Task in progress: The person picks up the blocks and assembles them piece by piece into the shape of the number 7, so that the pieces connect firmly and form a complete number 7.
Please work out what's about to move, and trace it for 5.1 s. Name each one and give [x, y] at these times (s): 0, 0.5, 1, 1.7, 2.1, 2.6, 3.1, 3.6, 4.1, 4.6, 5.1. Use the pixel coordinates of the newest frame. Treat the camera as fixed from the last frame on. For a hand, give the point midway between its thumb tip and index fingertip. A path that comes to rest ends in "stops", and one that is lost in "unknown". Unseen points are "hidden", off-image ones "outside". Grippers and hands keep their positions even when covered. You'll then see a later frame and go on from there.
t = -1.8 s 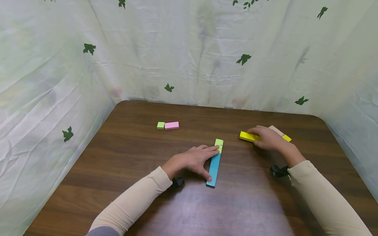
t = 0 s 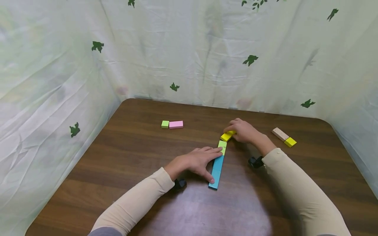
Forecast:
right hand: [223, 133] [222, 134] [221, 134] [221, 135] [221, 135] [221, 135] [221, 135] [229, 133] [275, 137] [288, 143] [285, 144]

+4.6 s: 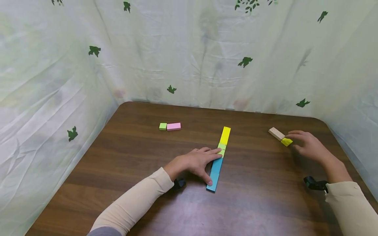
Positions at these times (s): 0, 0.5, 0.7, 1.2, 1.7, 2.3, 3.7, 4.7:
small yellow square block: [286, 142] [286, 142] [287, 143] [286, 145] [286, 145] [285, 145] [243, 133] [233, 125]
right hand: [284, 142] [281, 144] [282, 144] [279, 145] [278, 146] [277, 145] [236, 132] [226, 124]

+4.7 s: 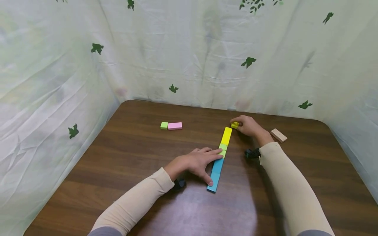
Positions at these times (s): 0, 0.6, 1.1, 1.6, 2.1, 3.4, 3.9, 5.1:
right hand: [228, 125] [229, 124] [226, 123] [225, 123] [225, 124] [226, 122] [240, 117] [275, 129]

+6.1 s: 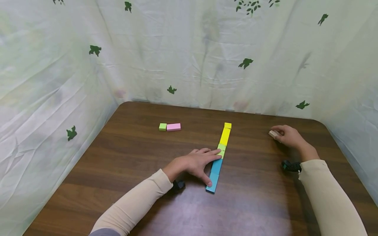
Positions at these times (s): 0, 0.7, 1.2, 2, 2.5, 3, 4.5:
plain wooden block: [276, 135] [272, 132] [254, 124] [223, 124] [216, 126] stops
right hand: [267, 132] [263, 129] [244, 123] [215, 123] [207, 124] [208, 125] [218, 121]

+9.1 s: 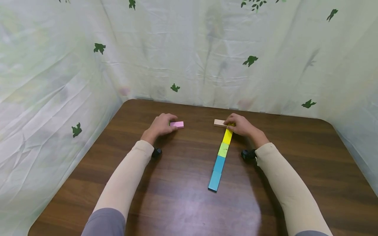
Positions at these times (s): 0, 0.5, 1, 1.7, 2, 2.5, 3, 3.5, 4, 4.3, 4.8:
pink block: [177, 125] [177, 125] [178, 123] [196, 123] [198, 123] [203, 121] [206, 121] stops
left hand: [172, 123] [173, 124] [174, 122] [192, 123] [194, 122] [197, 121] [200, 120] [202, 120] [202, 120] [202, 120] [184, 116]

